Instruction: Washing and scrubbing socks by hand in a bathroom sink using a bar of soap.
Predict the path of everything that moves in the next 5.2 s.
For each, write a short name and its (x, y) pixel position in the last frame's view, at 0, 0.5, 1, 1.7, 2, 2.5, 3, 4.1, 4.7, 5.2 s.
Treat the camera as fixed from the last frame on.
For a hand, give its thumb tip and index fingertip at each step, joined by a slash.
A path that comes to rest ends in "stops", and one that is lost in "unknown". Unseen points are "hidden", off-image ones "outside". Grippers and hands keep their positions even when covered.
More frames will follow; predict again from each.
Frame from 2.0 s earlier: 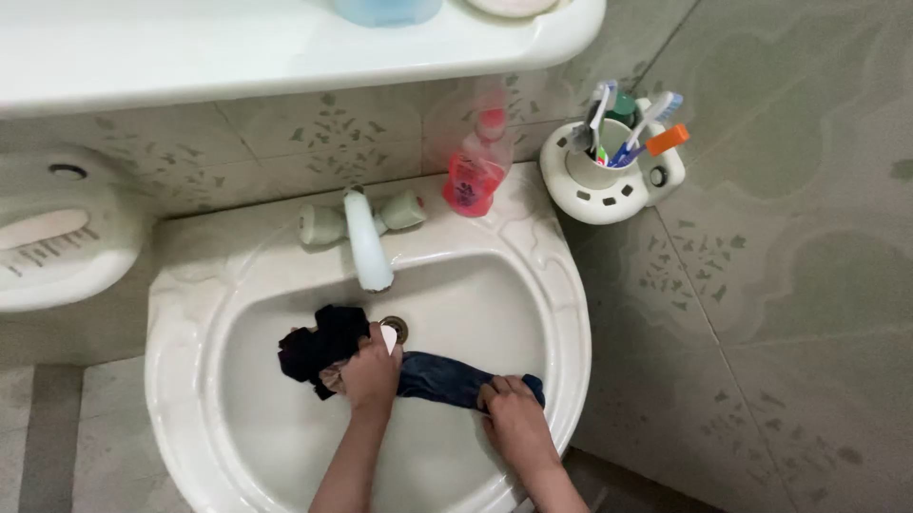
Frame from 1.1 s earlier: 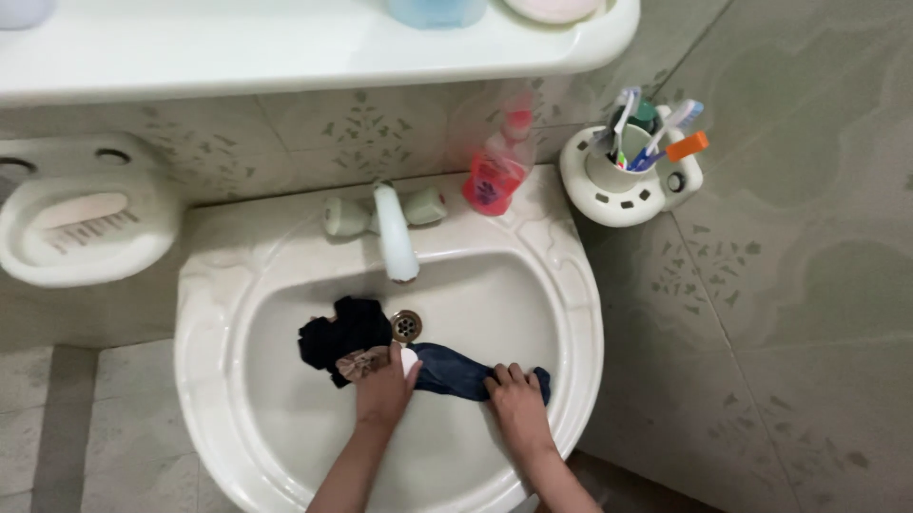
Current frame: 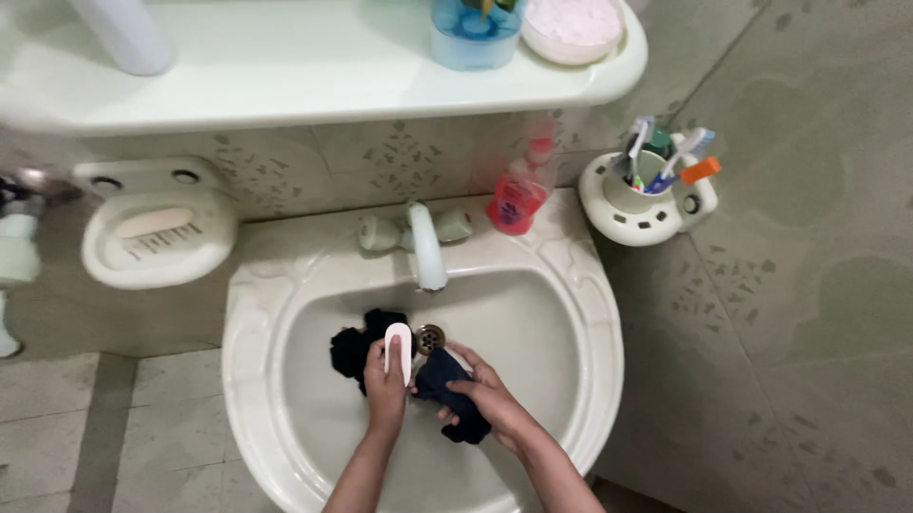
dark blue sock: (451, 390) (468, 372) (467, 376) (470, 368) (485, 379) (477, 371) (475, 370) (482, 378) (488, 381) (479, 369)
pale pink oval soap bar: (398, 351) (467, 397) (495, 385) (513, 382) (440, 372) (471, 395) (481, 400) (409, 333) (426, 330) (526, 377)
left hand: (394, 343)/(403, 346) (478, 392)/(472, 390) (502, 390)/(488, 359) (512, 395)/(511, 360) (444, 389)/(456, 354) (470, 415)/(472, 386) (483, 415)/(469, 384) (422, 338)/(422, 320) (423, 346)/(432, 318) (531, 388)/(532, 366)
right hand: (449, 383)/(445, 346) (516, 398)/(519, 384) (524, 409)/(536, 383) (534, 396)/(536, 396) (536, 393)/(539, 395) (534, 393)/(537, 395) (533, 393)/(534, 396) (528, 393)/(531, 394) (528, 395)/(528, 392) (547, 389)/(546, 371)

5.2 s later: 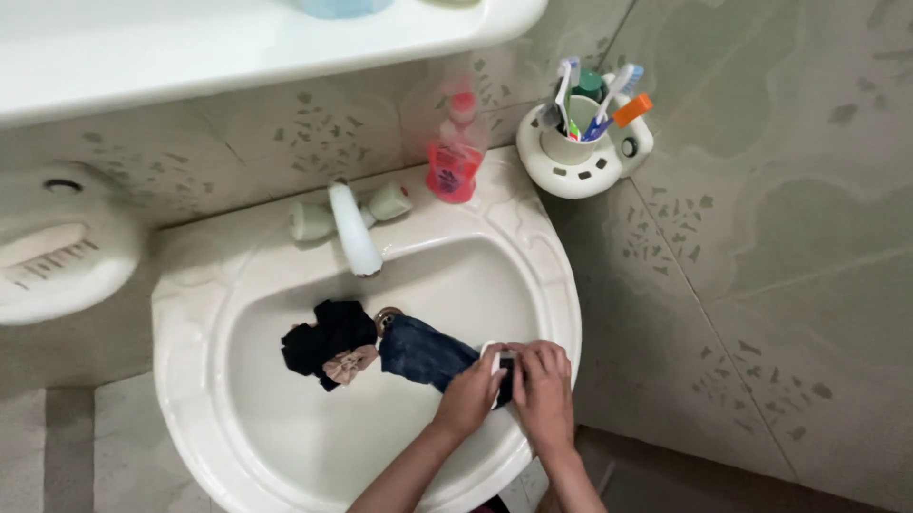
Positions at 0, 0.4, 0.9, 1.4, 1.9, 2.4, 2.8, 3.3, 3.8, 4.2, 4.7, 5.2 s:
dark blue sock: (442, 359) (440, 363) (422, 362) (418, 379) (465, 357) (464, 350) (459, 348) (468, 353) (459, 341) (467, 335) (464, 332) (447, 338)
pale pink oval soap bar: (492, 359) (514, 400) (356, 400) (168, 452) (209, 356) stops
left hand: (501, 369)/(499, 347) (511, 368)/(507, 347) (382, 371)/(364, 358) (390, 404)/(409, 350) (434, 364)/(445, 340) (459, 325)/(466, 321) (444, 319)/(446, 317) (467, 323)/(467, 343) (456, 319)/(463, 298) (464, 309)/(452, 329) (455, 321)/(459, 320) (443, 296)/(447, 312)
right hand: (513, 369)/(511, 351) (528, 374)/(520, 338) (484, 376)/(484, 363) (459, 378)/(452, 367) (502, 349)/(505, 329) (481, 336)/(476, 336) (477, 338)/(476, 315) (495, 314)/(493, 318) (474, 354)/(476, 330) (499, 307)/(482, 322) (485, 304)/(480, 315) (472, 337)/(466, 312)

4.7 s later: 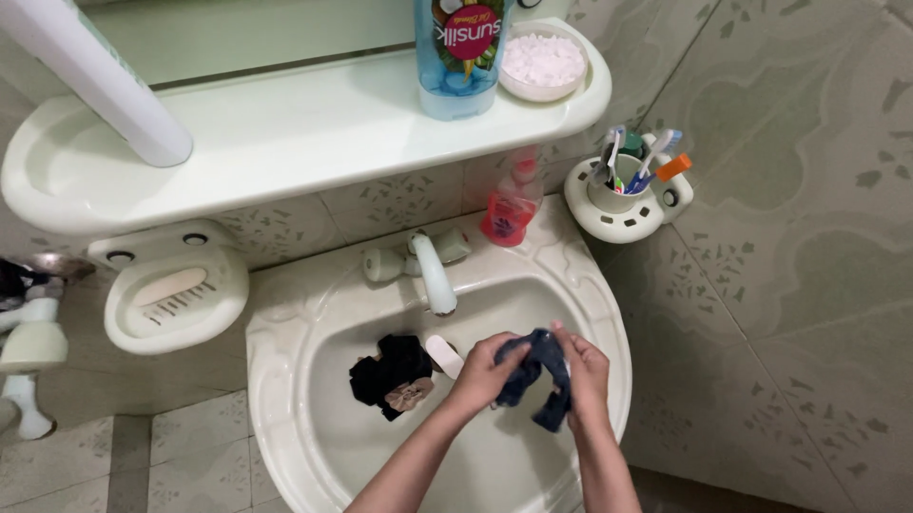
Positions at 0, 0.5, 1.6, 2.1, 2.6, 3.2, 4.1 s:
dark blue sock: (539, 359) (525, 364) (536, 367) (529, 363) (527, 380) (548, 370) (511, 388)
left hand: (526, 349)/(527, 348) (516, 326)/(517, 340) (522, 354)/(523, 350) (509, 326)/(522, 337) (528, 350)/(524, 361) (545, 355)/(540, 351) (521, 311)/(506, 338)
right hand: (551, 334)/(545, 343) (542, 364)/(534, 340) (540, 345)/(537, 342) (538, 376)/(534, 364) (552, 377)/(540, 366) (563, 340)/(559, 328) (526, 346)/(505, 354)

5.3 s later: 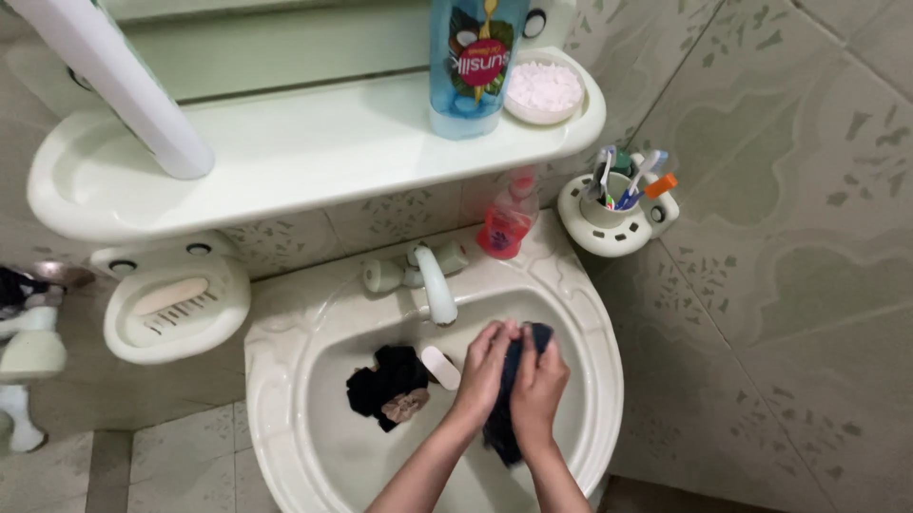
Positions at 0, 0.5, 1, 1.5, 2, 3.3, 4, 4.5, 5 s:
dark blue sock: (511, 382) (488, 375) (516, 371) (528, 385) (540, 384) (535, 381) (511, 393) (513, 396) (525, 401)
left hand: (507, 327)/(516, 340) (479, 327)/(475, 349) (497, 365)/(500, 373) (523, 371)/(524, 361) (548, 401)/(548, 380) (520, 358)/(528, 385) (515, 341)/(526, 353) (504, 396)/(513, 366) (523, 385)/(524, 386)
right hand: (522, 343)/(523, 331) (486, 382)/(490, 364) (532, 352)/(516, 347) (554, 348)/(529, 361) (572, 338)/(545, 352) (561, 352)/(541, 364) (559, 373)/(524, 386) (528, 360)/(507, 363) (549, 355)/(535, 367)

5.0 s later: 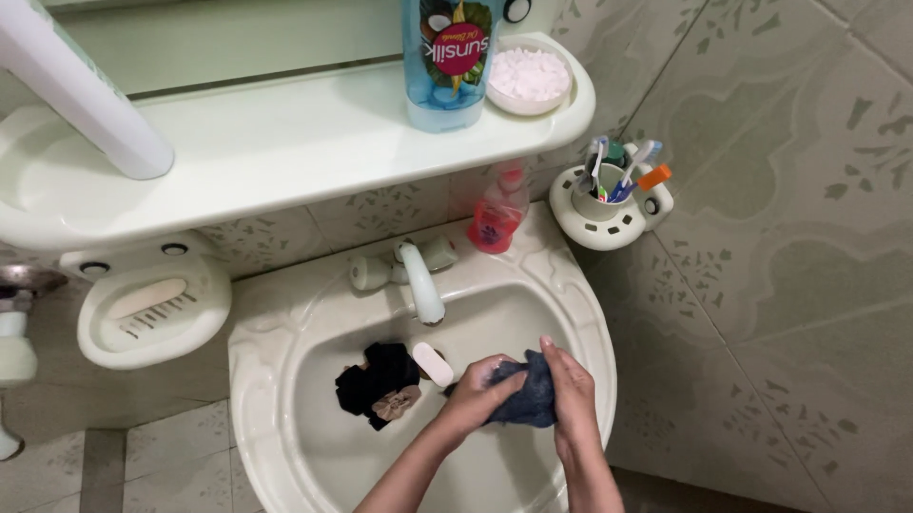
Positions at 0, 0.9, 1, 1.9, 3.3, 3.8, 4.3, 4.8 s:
dark blue sock: (525, 393) (514, 379) (517, 382) (525, 367) (477, 417) (469, 393) (510, 392) (523, 387)
left hand: (523, 377)/(524, 378) (508, 338)/(519, 348) (525, 363)/(527, 365) (518, 327)/(515, 327) (482, 368)/(476, 377) (460, 357)/(458, 355) (520, 389)/(516, 374) (521, 352)/(523, 345)
right hand: (550, 346)/(535, 358) (528, 344)/(518, 343) (537, 333)/(535, 340) (551, 333)/(527, 341) (487, 385)/(487, 369) (481, 382)/(474, 369) (550, 347)/(533, 362) (524, 362)/(513, 373)

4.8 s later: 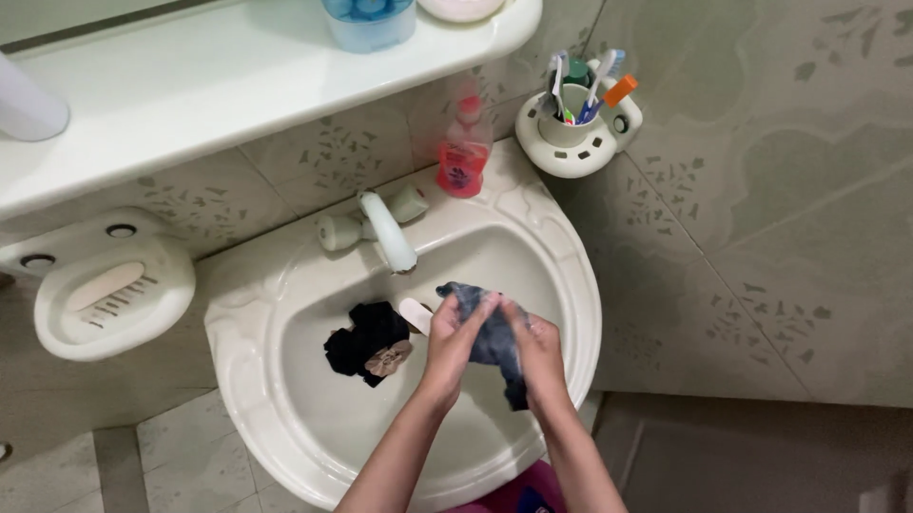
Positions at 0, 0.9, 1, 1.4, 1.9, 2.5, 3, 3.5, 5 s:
dark blue sock: (496, 336) (507, 330) (506, 323) (507, 314) (494, 312) (510, 329) (518, 316) (510, 331) (508, 302)
left hand: (489, 301)/(491, 294) (494, 325)/(494, 315) (487, 318)/(487, 318) (490, 315)/(496, 315) (465, 307)/(472, 322) (503, 309)/(495, 307) (495, 332)/(478, 362) (501, 353)/(503, 355) (530, 349)/(523, 328)
right hand: (495, 312)/(487, 325) (525, 289)/(511, 314) (517, 297)/(503, 303) (523, 299)/(509, 298) (485, 321)/(480, 314) (527, 304)/(504, 309) (542, 279)/(521, 287) (543, 282)/(524, 283) (541, 335)/(550, 307)

